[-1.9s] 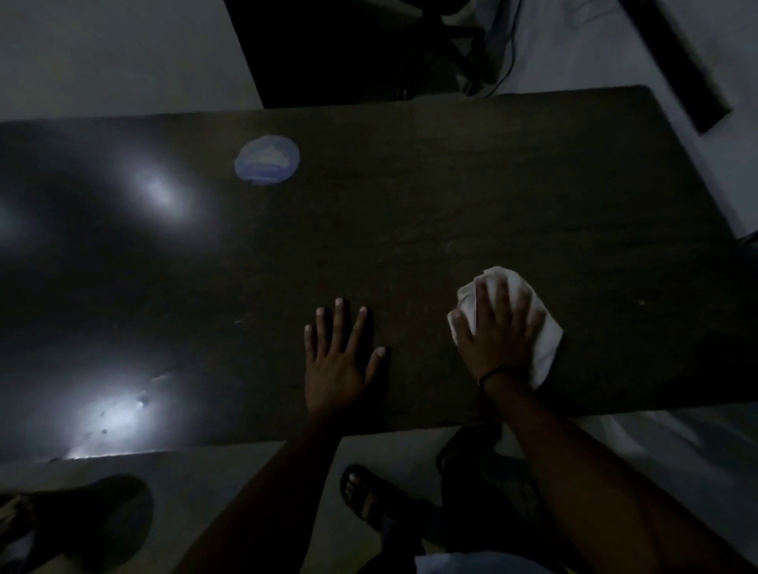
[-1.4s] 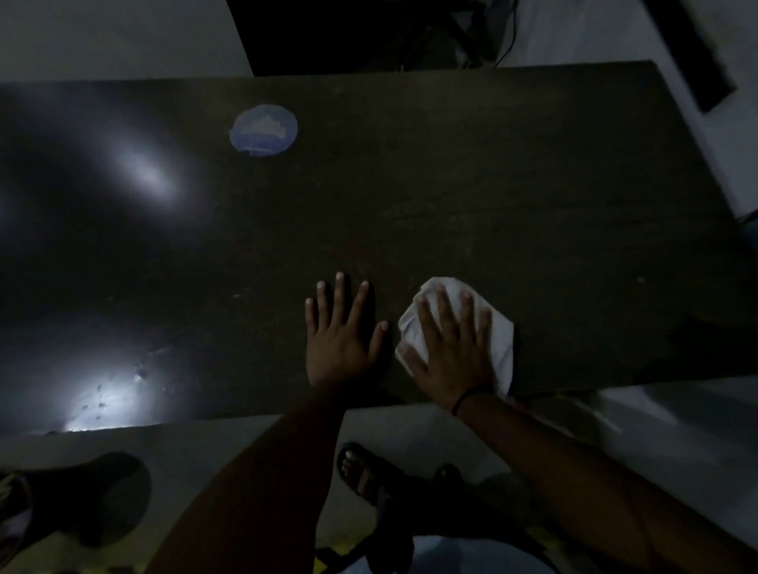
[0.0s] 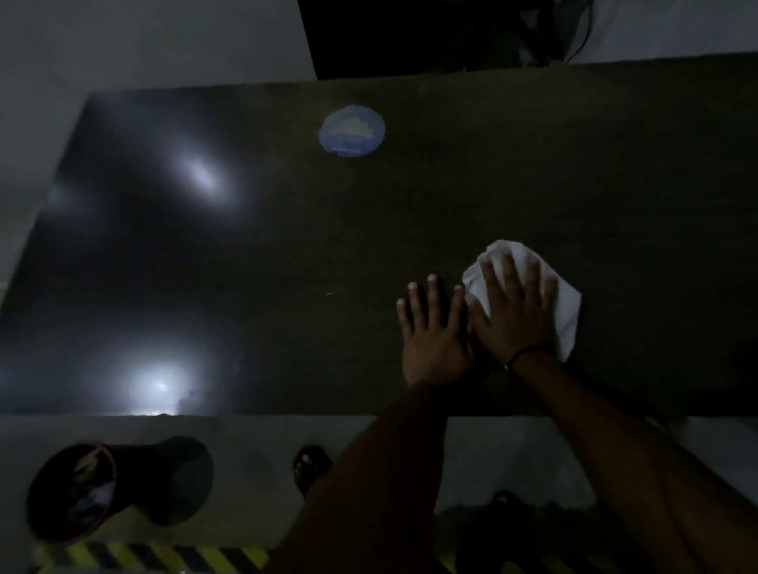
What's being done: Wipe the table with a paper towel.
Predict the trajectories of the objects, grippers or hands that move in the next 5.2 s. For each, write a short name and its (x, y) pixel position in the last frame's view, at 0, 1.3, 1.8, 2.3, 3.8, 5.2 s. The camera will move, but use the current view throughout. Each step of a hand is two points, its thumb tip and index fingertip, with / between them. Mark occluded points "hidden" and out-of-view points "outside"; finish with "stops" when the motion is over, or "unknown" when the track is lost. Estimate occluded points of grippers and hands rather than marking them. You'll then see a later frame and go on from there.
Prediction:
white paper towel: (522, 298) (177, 309) (190, 229) (178, 329) (146, 106) (229, 97)
left hand: (479, 329)/(461, 288) (121, 317)/(118, 283) (123, 316)/(118, 281) (118, 316)/(117, 282) (108, 167)/(102, 146) (105, 165)/(101, 143)
right hand: (470, 302)/(492, 258) (152, 352)/(134, 302) (146, 249)/(161, 206) (134, 357)/(146, 302) (105, 112)/(126, 85) (188, 85)/(223, 88)

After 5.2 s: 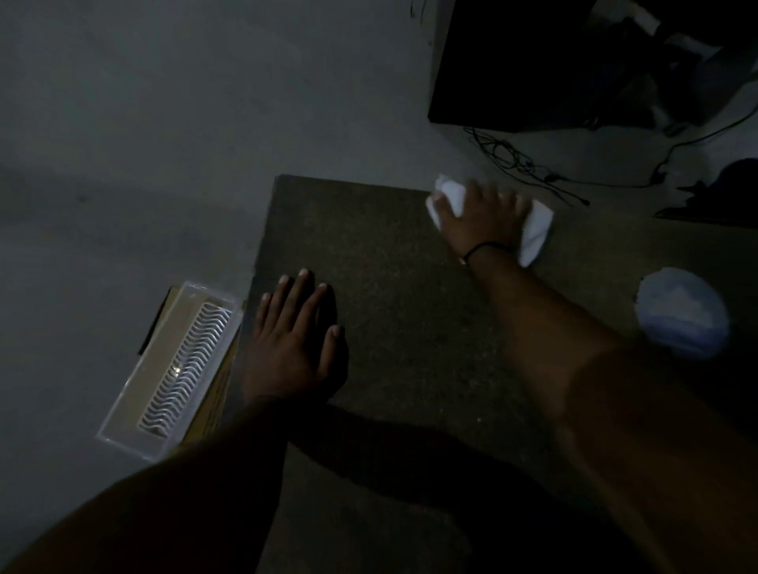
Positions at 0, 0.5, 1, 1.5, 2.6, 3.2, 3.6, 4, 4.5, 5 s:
white paper towel: (490, 220) (322, 203) (515, 224) (352, 212) outside outside outside outside outside outside
left hand: (332, 327)/(319, 283) (330, 328)/(318, 286) (331, 327)/(317, 284) (330, 327)/(319, 285) outside outside outside outside outside outside
right hand: (438, 197)/(468, 196) (281, 207)/(308, 183) (467, 208)/(492, 202) (303, 210)/(330, 175) outside outside outside unknown

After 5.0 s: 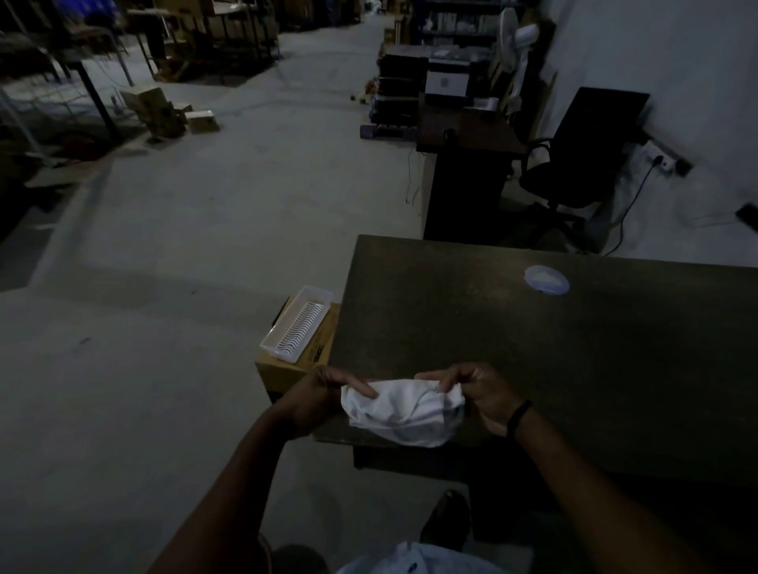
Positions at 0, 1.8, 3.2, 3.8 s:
white paper towel: (404, 411) (379, 305) (288, 314) (293, 315)
left hand: (358, 398)/(375, 396) (382, 319)/(373, 319) (287, 331)/(281, 327) (297, 328)/(287, 323)
right hand: (429, 394)/(433, 392) (409, 287)/(397, 296) (292, 323)/(290, 309) (296, 315)/(304, 297)

